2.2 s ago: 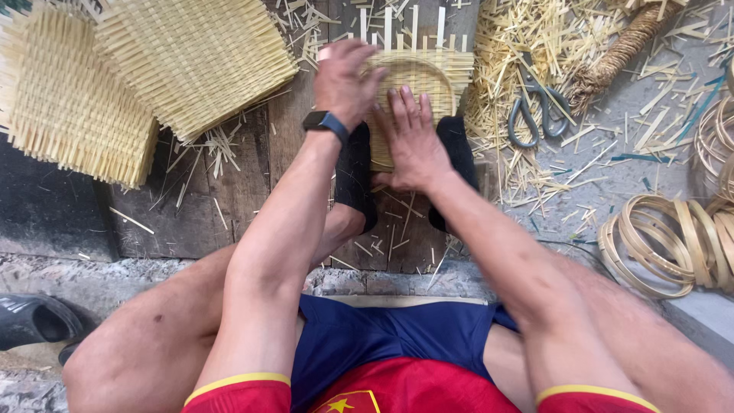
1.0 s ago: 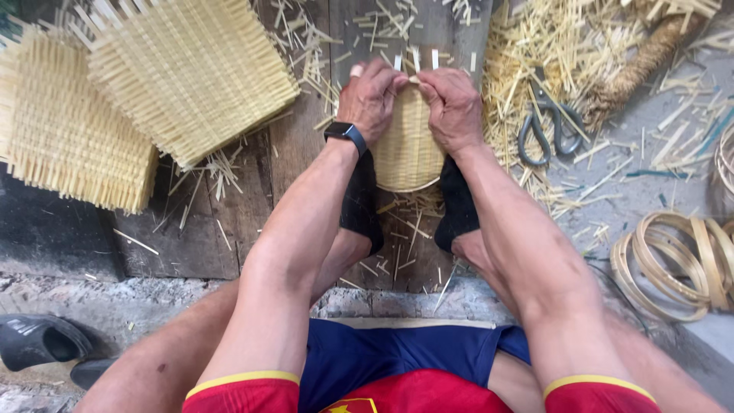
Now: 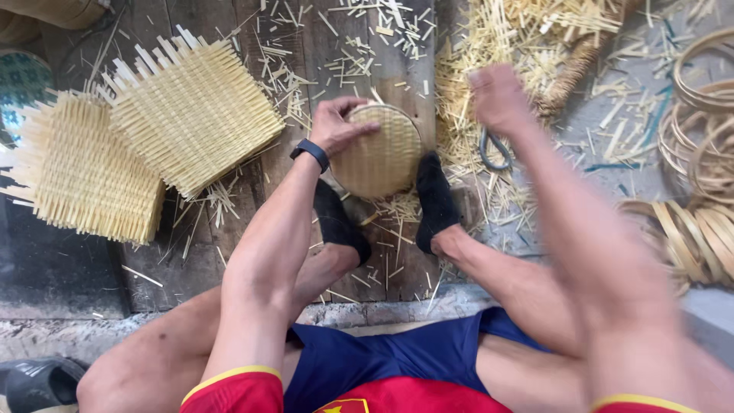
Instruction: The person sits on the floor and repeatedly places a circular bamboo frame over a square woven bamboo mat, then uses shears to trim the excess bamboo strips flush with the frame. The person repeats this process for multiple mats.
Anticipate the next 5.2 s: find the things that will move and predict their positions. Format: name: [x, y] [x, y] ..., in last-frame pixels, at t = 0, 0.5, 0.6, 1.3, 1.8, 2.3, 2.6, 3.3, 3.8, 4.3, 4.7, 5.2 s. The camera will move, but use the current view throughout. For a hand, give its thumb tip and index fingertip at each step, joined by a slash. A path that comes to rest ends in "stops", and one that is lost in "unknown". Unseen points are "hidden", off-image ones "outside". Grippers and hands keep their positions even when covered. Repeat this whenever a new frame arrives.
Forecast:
round wooden mold: hidden [367, 155] [369, 151] [372, 145] [377, 139] [378, 140] [382, 141] [386, 145] [381, 142] stops
large metal shears: [491, 135] [481, 130] [479, 126] [512, 89] [475, 122] [461, 144] [440, 131] [447, 121] [435, 118] [442, 121] [433, 113] [441, 121]
left hand: [379, 126]/[369, 100] [357, 196]/[361, 186] [350, 170]/[345, 160] [401, 164]/[363, 121] [399, 164]/[380, 121] [398, 169]/[387, 125] [409, 161]/[385, 116] [389, 173]/[407, 131] [404, 169]/[383, 120] [385, 179]/[398, 127] [404, 166]/[376, 117] [392, 173]/[387, 117]
right hand: [472, 66]/[479, 83] [479, 160]/[496, 142] [478, 158]/[496, 137] [514, 108]/[525, 108] [458, 150]/[464, 154] [447, 165]/[463, 176] [446, 159]/[470, 139] [458, 143]/[476, 124] [450, 146]/[470, 122] [455, 139]/[469, 131] [450, 139]/[467, 120] [461, 139]/[468, 132]

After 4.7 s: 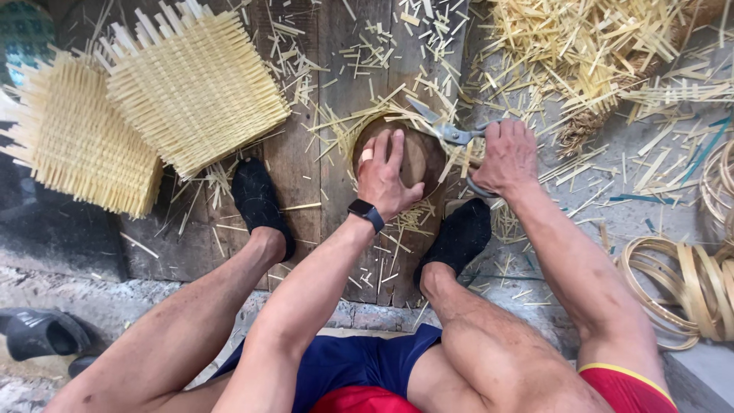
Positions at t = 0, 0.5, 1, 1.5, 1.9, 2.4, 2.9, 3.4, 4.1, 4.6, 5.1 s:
woven bamboo mat: [396, 157] [393, 160] [393, 158] hidden hidden hidden hidden hidden hidden [432, 139] [380, 199]
round bamboo hoop: [398, 158] [394, 162] [393, 158] [394, 160] [392, 163] [406, 172] [409, 176] [411, 175] [408, 156] [434, 143] [380, 199]
round wooden mold: [399, 159] [395, 164] [393, 158] [394, 160] [393, 163] [405, 176] [409, 178] [411, 175] [410, 156] [441, 155] [493, 168]
large metal shears: [462, 138] [471, 142] [472, 143] [478, 140] [481, 138] [525, 128] stops
left hand: [419, 187]/[397, 130] [405, 193]/[408, 133] [414, 185]/[393, 125] [406, 191]/[410, 131] [404, 196]/[418, 146] [412, 130]/[409, 124] [387, 122]/[382, 124] [373, 158]/[367, 154] [375, 179]/[379, 179] [413, 158]/[415, 140] [341, 189]/[341, 186]
right hand: [478, 159]/[502, 143] [491, 158]/[501, 150] [488, 155]/[500, 149] [481, 158]/[504, 143] [491, 156]/[509, 155] [458, 174]/[462, 164] [452, 175]/[464, 168] [456, 184]/[457, 180] [448, 181]/[451, 181] [425, 180]/[465, 158] [504, 186]/[489, 165]

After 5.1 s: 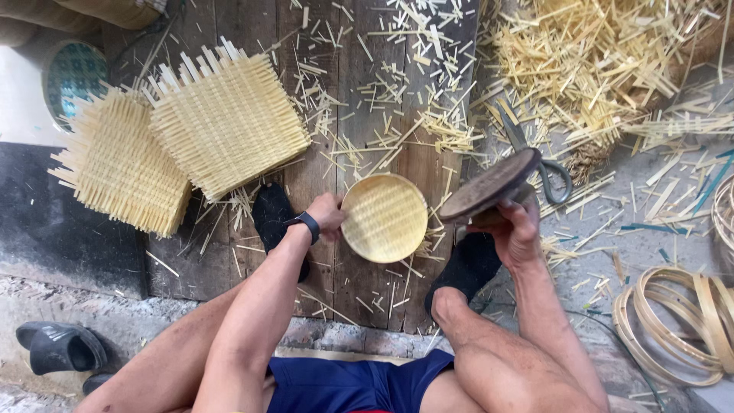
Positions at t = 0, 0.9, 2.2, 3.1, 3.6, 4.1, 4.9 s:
round wooden mold: [491, 187] [405, 186] hidden hidden hidden hidden hidden
woven bamboo mat: [227, 124] [227, 124] [418, 172] stops
round bamboo hoop: hidden hidden hidden hidden hidden [715, 202] [521, 217]
bunch of bamboo hoops: [672, 328] [672, 328] [672, 328] [702, 304] [698, 220] [681, 200] [640, 246]
left hand: [347, 208]/[347, 205] [325, 171]/[320, 152] [389, 199]/[388, 176] [339, 153]/[311, 138] [325, 154]/[304, 138] [318, 148]/[298, 133] [442, 183]/[466, 187]
right hand: [502, 203]/[487, 185] [435, 209]/[428, 207] [450, 187]/[454, 178] [618, 293]/[684, 278] [653, 230]/[674, 243] [652, 220]/[653, 212] [635, 171]/[633, 166]

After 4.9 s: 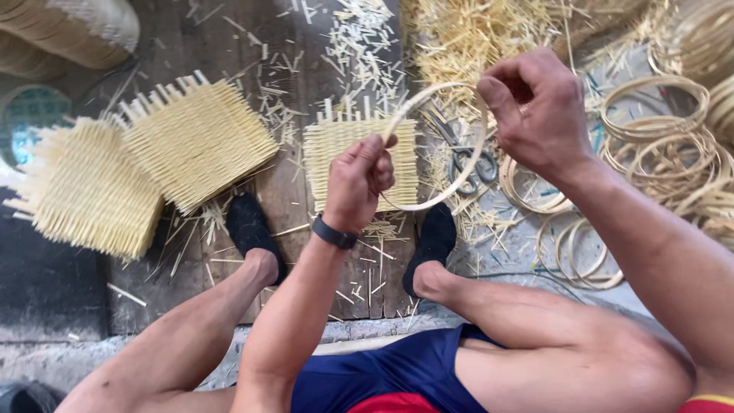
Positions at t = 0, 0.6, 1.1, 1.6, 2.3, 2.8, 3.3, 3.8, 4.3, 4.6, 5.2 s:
woven bamboo mat: [360, 163] [360, 163] [360, 163] [360, 163] [360, 163] [360, 163] [360, 163] [372, 164] [365, 166] [366, 174] [362, 181]
round bamboo hoop: [434, 146] [379, 129] [374, 169] [358, 159] [361, 169] [362, 170] [364, 176] [370, 170] [365, 168] [366, 174] [362, 181]
left hand: [371, 140]/[391, 141] [325, 146]/[324, 129] [313, 145]/[320, 163] [302, 147]/[310, 147] [319, 172]/[313, 167] [319, 172]/[314, 167] [321, 176]/[315, 170] [362, 128]/[360, 124] [357, 126]/[356, 126] [356, 131]/[355, 133] [355, 132]/[352, 134]
right hand: [483, 73]/[490, 86] [447, 82]/[420, 96] [420, 111]/[437, 138] [408, 142]/[406, 138] [401, 161]/[404, 152] [402, 160]/[406, 153] [404, 163]/[407, 156] [367, 213]/[368, 227] [379, 147]/[380, 136] [371, 131]/[369, 129] [383, 134]/[383, 158]

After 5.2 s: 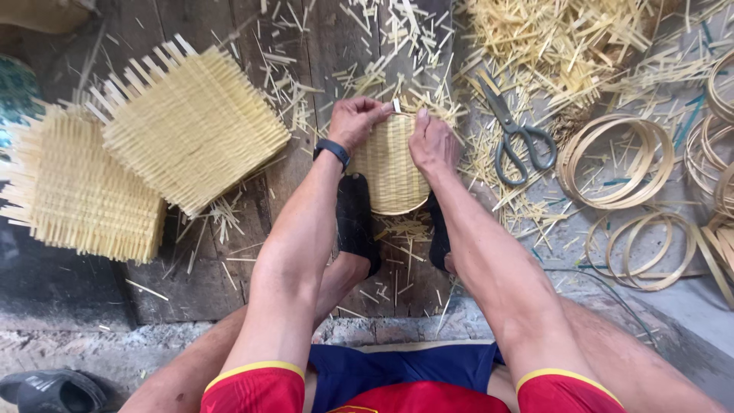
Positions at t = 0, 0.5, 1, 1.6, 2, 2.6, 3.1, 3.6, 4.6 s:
round wooden mold: hidden hidden hidden [381, 164] [387, 162] [402, 163] [405, 164] stops
large metal shears: [509, 127] [509, 127] [509, 127] [489, 140] [497, 168] [485, 165] [471, 164] [471, 157] [458, 146]
left hand: [391, 104]/[387, 106] [352, 139]/[347, 140] [368, 131]/[349, 109] [367, 210]/[375, 193] [413, 182]/[388, 129] [423, 186]/[392, 135] [417, 191]/[407, 136] [408, 195]/[414, 139] [411, 199]/[420, 142]
right hand: [424, 109]/[420, 136] [360, 124]/[378, 122] [564, 113]/[580, 96] [492, 182]/[506, 162] [488, 200]/[503, 193] [484, 183]/[503, 185] [485, 178]/[497, 171] [480, 169]/[495, 159] [479, 168]/[497, 149]

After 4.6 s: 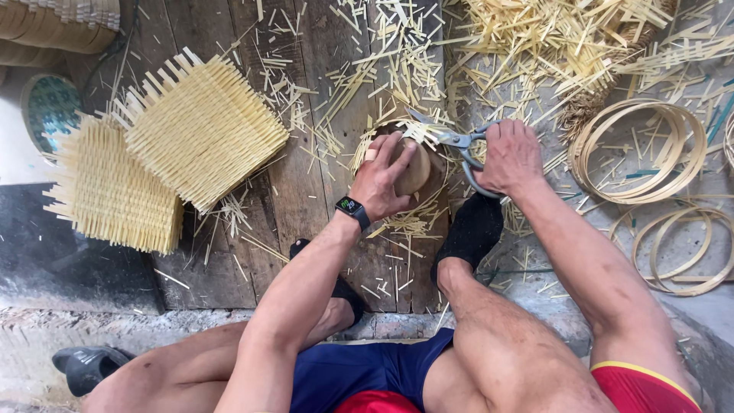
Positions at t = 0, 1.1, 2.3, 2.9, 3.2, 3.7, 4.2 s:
round wooden mold: [401, 166] [393, 167] [395, 166] [393, 165] [397, 166] [392, 168] [398, 182]
large metal shears: [463, 141] [470, 141] [451, 137] [465, 141] [461, 138] [533, 101] [531, 106]
left hand: [407, 199]/[412, 142] [415, 203]/[394, 142] [410, 195]/[402, 136] [403, 198]/[398, 138] [408, 198]/[409, 141] [391, 135]/[376, 113] [415, 134]/[401, 131]
right hand: [486, 164]/[505, 144] [500, 148]/[507, 148] [479, 155]/[497, 138] [483, 155]/[497, 142] [480, 157]/[495, 138] [514, 149]/[547, 126] [433, 164]/[437, 163]

